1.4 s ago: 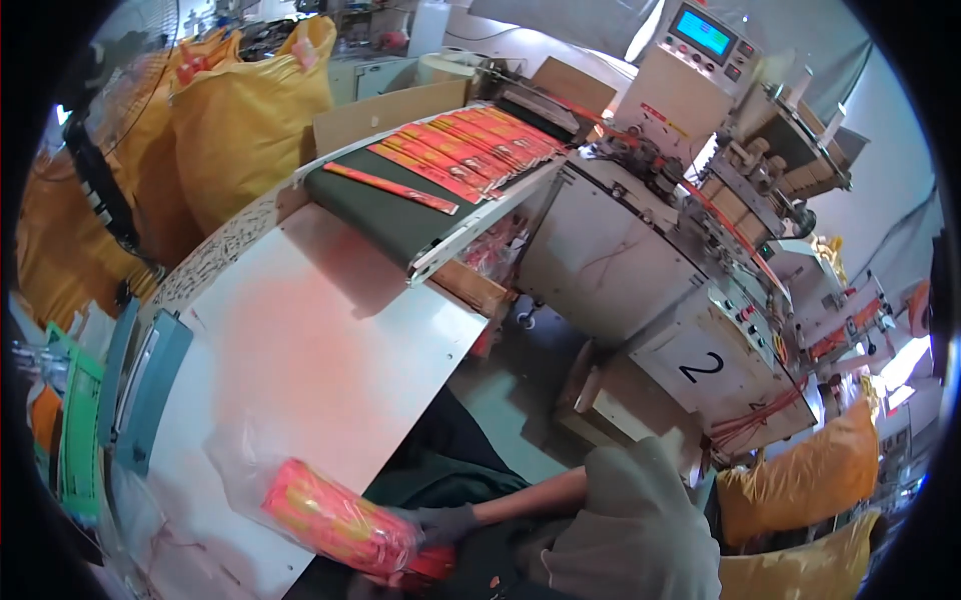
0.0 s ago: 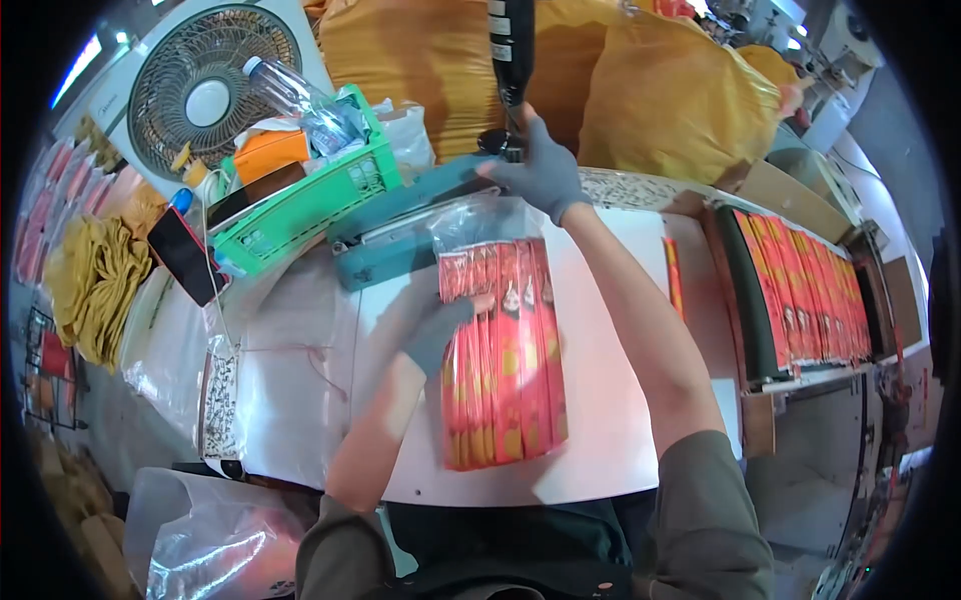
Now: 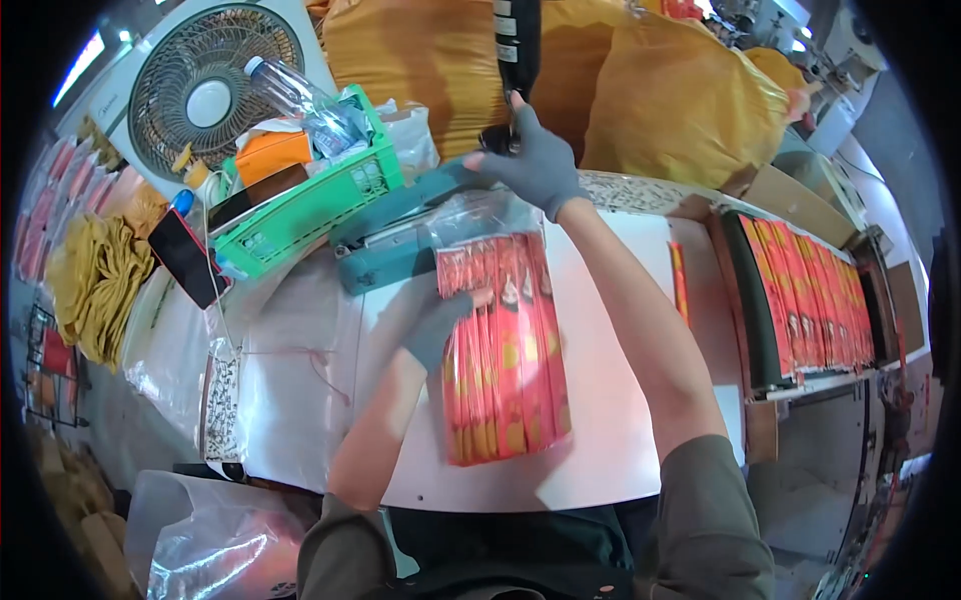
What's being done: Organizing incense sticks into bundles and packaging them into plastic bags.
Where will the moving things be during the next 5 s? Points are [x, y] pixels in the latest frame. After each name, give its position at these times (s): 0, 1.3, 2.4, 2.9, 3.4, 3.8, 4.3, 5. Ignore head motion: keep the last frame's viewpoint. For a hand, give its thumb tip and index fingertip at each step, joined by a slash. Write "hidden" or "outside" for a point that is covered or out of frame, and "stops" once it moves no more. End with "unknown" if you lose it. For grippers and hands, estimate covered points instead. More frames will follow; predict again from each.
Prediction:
clear bag filled with red stick packets: [502, 346] [442, 355] stops
bundle of red and yellow stick packets: [803, 292] [738, 290] [646, 318] [572, 494] [634, 415] [566, 527] [523, 517] [519, 516]
small clear plastic bag: [293, 387] [293, 387] [293, 387] [293, 387] [293, 387] [293, 387] [301, 411] [359, 429]
left hand: [484, 295]/[486, 279] [532, 312]/[521, 268] [636, 291]/[608, 249] [586, 512]/[581, 470] [623, 528]/[618, 418] [612, 545]/[590, 455] [266, 397]/[261, 387] [404, 459]/[410, 457]
right hand: [482, 161]/[528, 103] [809, 252]/[826, 251] [700, 272]/[717, 270] [621, 506]/[618, 455] [656, 543]/[712, 394] [606, 550]/[609, 482] [501, 479]/[486, 476] [487, 472]/[479, 466]

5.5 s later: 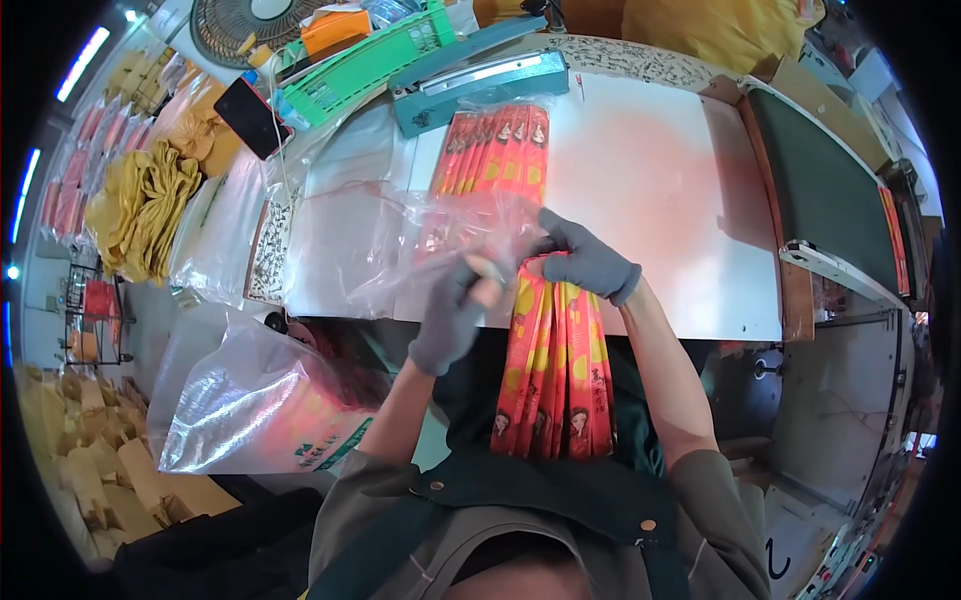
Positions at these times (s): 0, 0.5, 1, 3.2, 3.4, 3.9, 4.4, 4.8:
clear bag filled with red stick packets: [491, 171] [491, 171] [491, 171] [491, 171] [491, 171] [491, 171] [491, 171] [490, 274]
bundle of red and yellow stick packets: [553, 360] [557, 353] [575, 322] [524, 244] [516, 233] [505, 142] [526, 167] [493, 207]
small clear plastic bag: [435, 247] [466, 234] [538, 247] [520, 232] [528, 231] [527, 172] [545, 166] [513, 194]
left hand: [493, 279]/[496, 275] [530, 354]/[516, 337] [503, 280]/[487, 277] [495, 204]/[503, 185] [499, 182]/[506, 166] [470, 101]/[480, 97] [478, 117]/[478, 121] [453, 181]/[450, 163]
right hand: [535, 269]/[511, 234] [590, 305]/[567, 258] [652, 337]/[647, 294] [667, 82]/[687, 54] [536, 37]/[577, 17] [523, 30]/[534, 30] [538, 45]/[542, 18] [548, 190]/[544, 169]

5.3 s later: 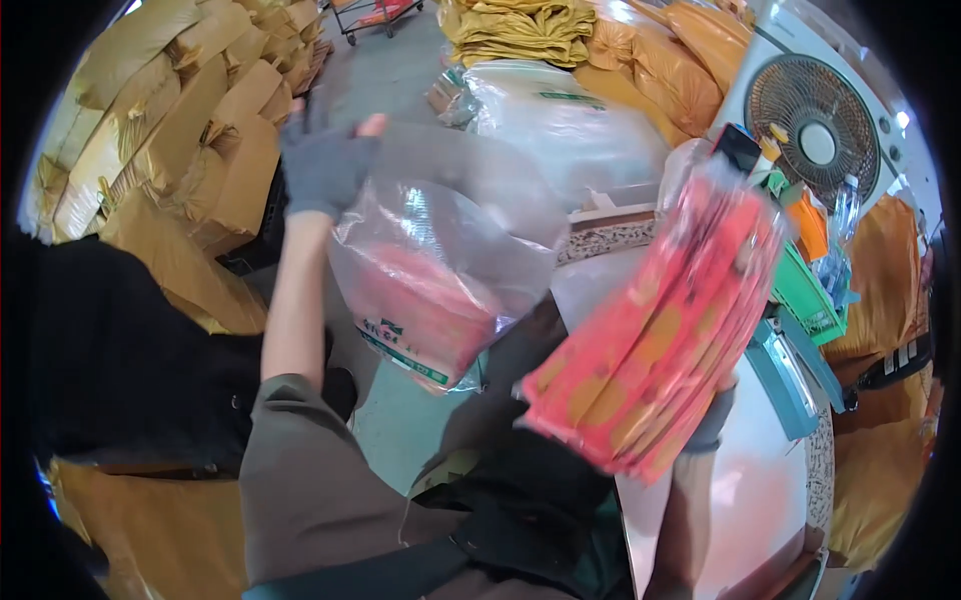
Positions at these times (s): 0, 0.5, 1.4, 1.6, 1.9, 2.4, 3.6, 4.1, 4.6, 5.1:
clear bag filled with red stick packets: [638, 360] [427, 156] hidden hidden hidden hidden hidden hidden hidden hidden
bundle of red and yellow stick packets: [668, 318] [419, 117] hidden hidden hidden hidden hidden hidden hidden hidden
small clear plastic bag: [676, 304] [418, 105] hidden hidden hidden hidden hidden hidden hidden hidden
large translucent plastic sack: [443, 255] [426, 294] hidden hidden hidden hidden hidden hidden hidden hidden
left hand: [385, 129]/[358, 126] [309, 195]/[308, 153] [513, 482]/[574, 498] [624, 518]/[658, 531] [675, 552]/[715, 539] [644, 556]/[672, 561] unknown
right hand: [719, 372]/[694, 340] [448, 152]/[452, 134] [674, 542]/[677, 528] outside/[640, 595] outside outside outside outside outside unknown

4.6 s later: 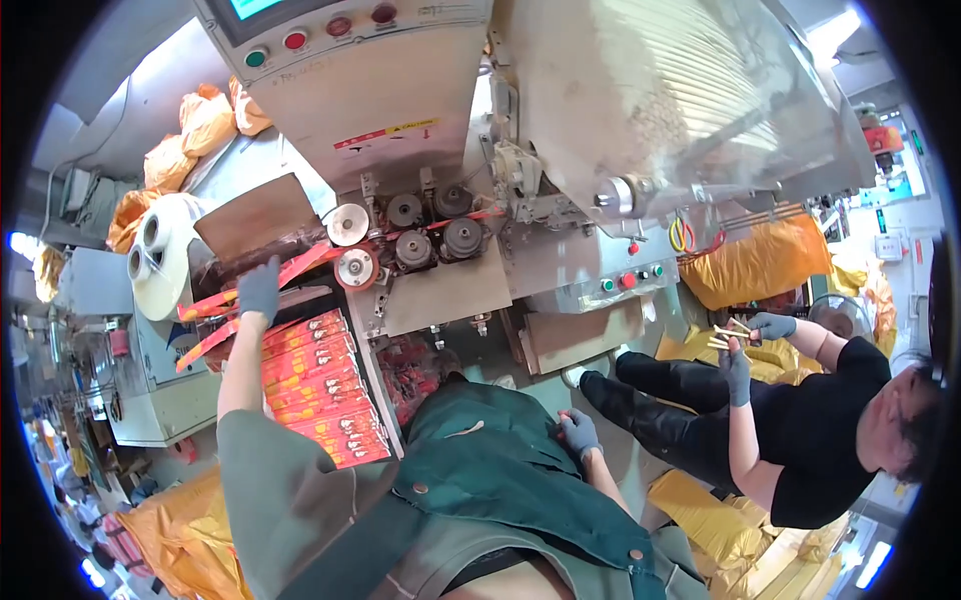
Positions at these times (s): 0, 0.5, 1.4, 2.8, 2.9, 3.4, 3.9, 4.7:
strip of red wrappers: [218, 322] [150, 334] [519, 468] outside outside outside hidden hidden
left hand: [265, 278]/[268, 265] [151, 371]/[138, 352] [525, 502]/[516, 479] [217, 557]/[219, 534] [216, 544]/[216, 531] [293, 518]/[294, 501] [455, 373]/[459, 362] [541, 186]/[536, 175]
right hand: [559, 417]/[555, 415] [540, 380]/[540, 375] [531, 489]/[513, 456] [524, 451]/[515, 443] [521, 452]/[512, 446] [537, 386]/[526, 380] [581, 242]/[573, 234] [668, 133]/[677, 123]

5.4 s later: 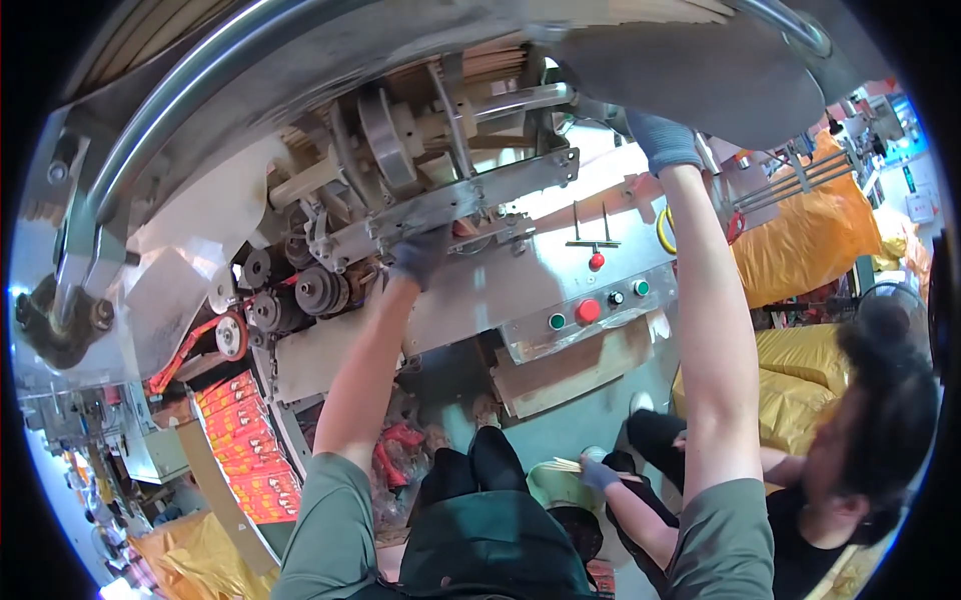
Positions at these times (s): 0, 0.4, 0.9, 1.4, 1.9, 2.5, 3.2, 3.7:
pair of bare wooden sticks: hidden [476, 233] [461, 258] [483, 396] [465, 428] [419, 346] hidden hidden
left hand: [439, 227]/[441, 222] [465, 224]/[469, 221] [466, 262]/[466, 263] [513, 434]/[517, 433] [496, 457]/[502, 454] [394, 504]/[396, 480] [362, 480]/[374, 461] [386, 212]/[404, 183]
right hand: [610, 86]/[614, 79] [620, 100]/[624, 98] [505, 155]/[487, 141] [509, 170]/[495, 168] [465, 416]/[452, 412] unknown

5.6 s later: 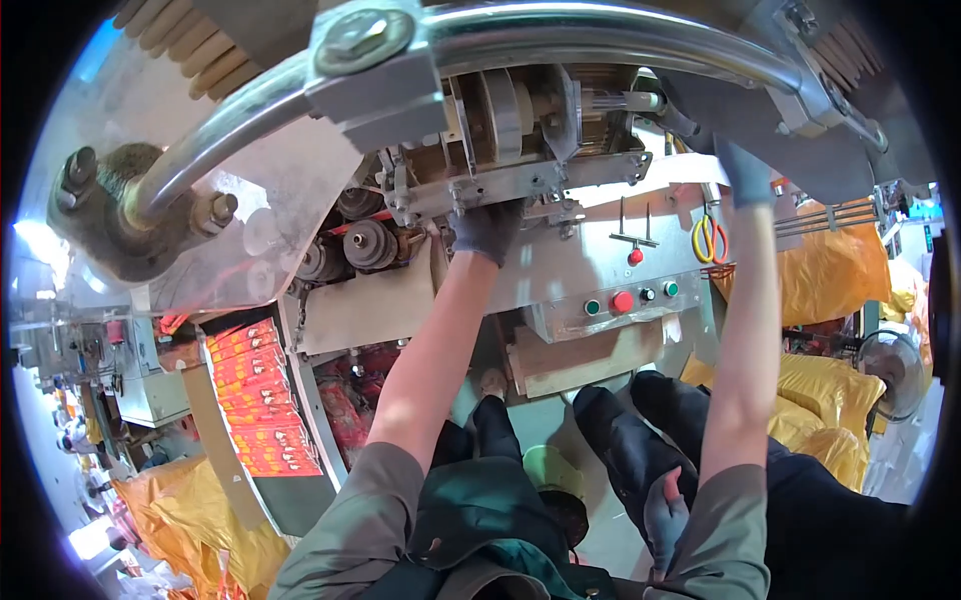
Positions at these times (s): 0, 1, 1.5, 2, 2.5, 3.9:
machine shaft hand crank: [691, 127] [711, 124] [722, 106] [794, 104] hidden hidden
left hand: [459, 173]/[481, 155] [464, 167]/[489, 148] [464, 167]/[490, 146] [513, 163]/[538, 144] [277, 384]/[260, 377] [286, 394]/[266, 390]
right hand: [708, 123]/[721, 97] [709, 91]/[734, 78] [727, 75]/[730, 79] [791, 75]/[803, 60] [706, 363]/[711, 347] [663, 496]/[659, 490]

